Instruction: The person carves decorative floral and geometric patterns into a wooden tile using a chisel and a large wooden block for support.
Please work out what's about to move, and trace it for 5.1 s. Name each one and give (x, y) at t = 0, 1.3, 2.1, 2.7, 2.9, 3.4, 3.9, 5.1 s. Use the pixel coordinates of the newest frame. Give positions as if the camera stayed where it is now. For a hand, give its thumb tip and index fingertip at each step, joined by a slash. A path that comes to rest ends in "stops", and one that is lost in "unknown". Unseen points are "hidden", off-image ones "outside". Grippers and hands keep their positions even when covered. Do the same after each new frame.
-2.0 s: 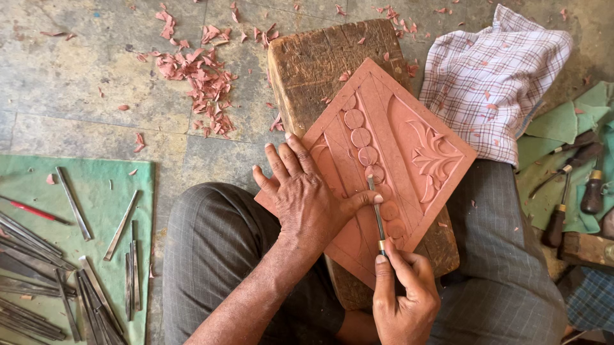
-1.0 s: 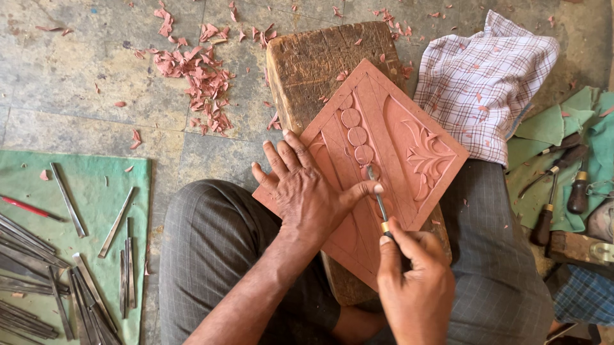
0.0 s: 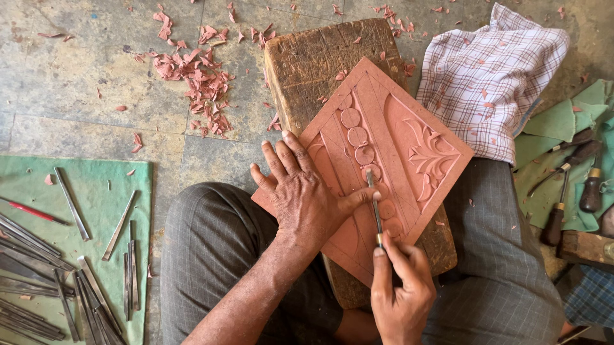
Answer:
chisel with brass ferrule and dark handle: (379, 229) (388, 224) (404, 226) (385, 232) (386, 232) (383, 226) (379, 225) (372, 213)
left hand: (376, 198)/(283, 138) (380, 192)/(283, 140) (379, 205)/(284, 136) (378, 201)/(285, 136) (379, 201)/(285, 137) (378, 196)/(286, 134) (377, 191)/(285, 132) (366, 173)/(283, 130)
right hand: (378, 252)/(385, 232) (388, 243)/(393, 226) (405, 252)/(414, 231) (384, 256)/(392, 237) (386, 256)/(392, 237) (380, 250)/(387, 230) (375, 250)/(381, 228) (373, 236)/(380, 214)

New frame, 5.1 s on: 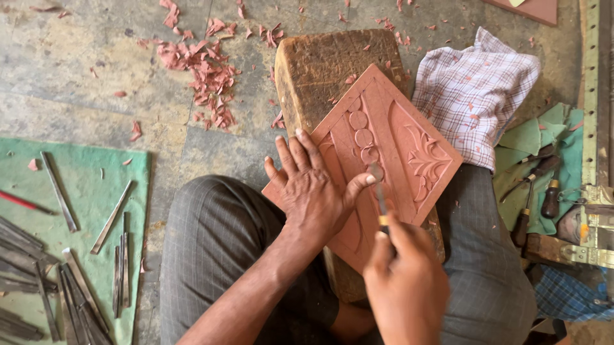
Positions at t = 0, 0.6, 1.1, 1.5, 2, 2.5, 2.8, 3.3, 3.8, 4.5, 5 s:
chisel with brass ferrule and dark handle: (383, 212) (380, 232) (379, 229) (378, 226) (376, 218) (376, 216) (376, 216) (392, 219) (380, 233) (381, 229) (381, 227)
left hand: (376, 176)/(298, 130) (383, 207)/(298, 136) (380, 200)/(299, 134) (379, 197)/(298, 132) (378, 189)/(296, 133) (378, 188)/(293, 132) (378, 189)/(293, 133) (383, 202)/(296, 133) (379, 204)/(298, 138) (382, 201)/(299, 135) (383, 197)/(298, 134)
right hand: (384, 233)/(390, 213) (379, 253)/(387, 236) (377, 249)/(384, 232) (375, 246)/(382, 229) (374, 241)/(380, 224) (374, 237)/(379, 220) (377, 235)/(382, 220) (393, 244)/(401, 223) (380, 257)/(386, 239) (380, 249)/(386, 231) (379, 249)/(385, 230)

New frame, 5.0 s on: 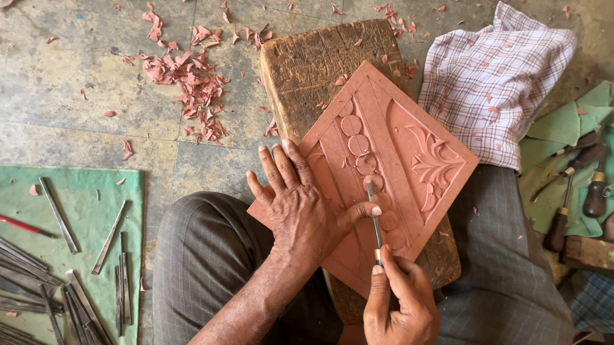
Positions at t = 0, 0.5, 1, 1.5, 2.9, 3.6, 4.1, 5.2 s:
chisel with brass ferrule and dark handle: (379, 243) (380, 241) (411, 235) (380, 243) (388, 231) (379, 240) stops
right hand: (377, 267)/(383, 246) (378, 262)/(385, 241) (413, 265)/(419, 241) (379, 267)/(387, 247) (391, 256)/(396, 235) (375, 268)/(383, 243) (374, 261)/(381, 238) (380, 263)/(384, 242)

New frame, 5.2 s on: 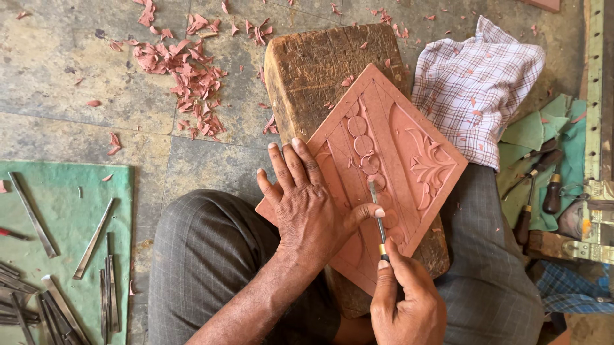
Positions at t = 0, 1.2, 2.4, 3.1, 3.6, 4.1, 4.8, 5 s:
chisel with brass ferrule and dark handle: (383, 239) (410, 233) (383, 231) (381, 230) (403, 227) (383, 231) (385, 249) (379, 254)
left hand: (383, 211)/(293, 144) (388, 215)/(295, 145) (382, 208)/(296, 144) (381, 205)/(293, 144) (382, 206)/(292, 143) (382, 209)/(293, 143) (384, 214)/(288, 156) (384, 215)/(288, 155)
right hand: (384, 262)/(387, 242) (412, 258)/(419, 231) (384, 258)/(388, 235) (381, 248)/(387, 233) (404, 252)/(411, 228) (385, 252)/(389, 232) (385, 283)/(387, 259) (376, 287)/(373, 263)

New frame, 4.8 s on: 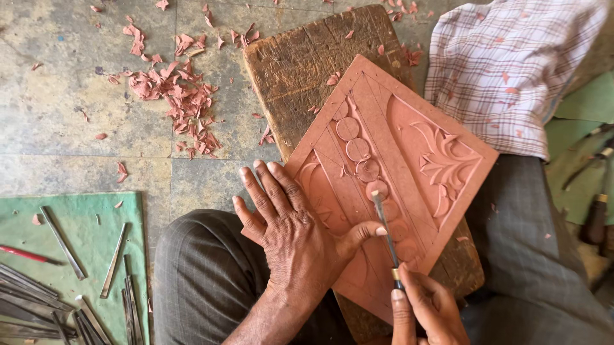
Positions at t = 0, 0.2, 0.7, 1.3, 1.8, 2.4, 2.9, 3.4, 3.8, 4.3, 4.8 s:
chisel with brass ferrule and dark handle: (395, 262) (390, 267) (385, 258) (384, 256) (383, 257) (385, 256) (382, 253) (376, 246) (393, 257) (376, 258) (376, 254)
left hand: (381, 229)/(269, 169) (382, 230)/(269, 169) (378, 221)/(272, 168) (378, 219)/(270, 168) (377, 220)/(267, 168) (375, 220)/(267, 169) (374, 217)/(267, 165) (366, 210)/(264, 164) (374, 227)/(268, 165) (371, 224)/(269, 163) (371, 220)/(268, 163)
right hand: (396, 300)/(397, 273) (387, 303)/(383, 277) (388, 286)/(391, 266) (385, 285)/(388, 262) (384, 279)/(389, 260) (386, 280)/(389, 258) (383, 280)/(383, 258) (377, 277)/(380, 251) (394, 288)/(403, 264) (377, 287)/(383, 264) (376, 284)/(380, 262)

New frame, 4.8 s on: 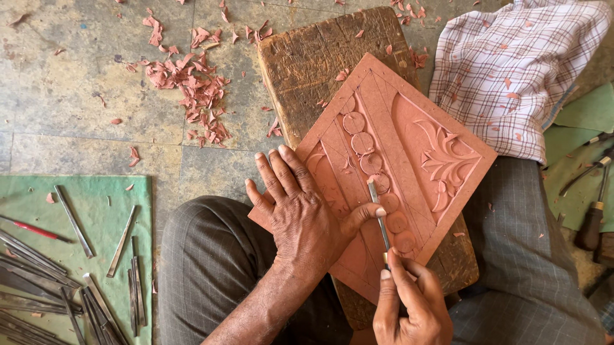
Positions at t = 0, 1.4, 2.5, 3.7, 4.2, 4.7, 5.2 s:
right hand: (387, 276)/(392, 254) (384, 269)/(389, 245) (397, 272)/(404, 246) (389, 277)/(392, 256) (387, 278)/(390, 256) (388, 280)/(393, 255) (383, 273)/(388, 249)

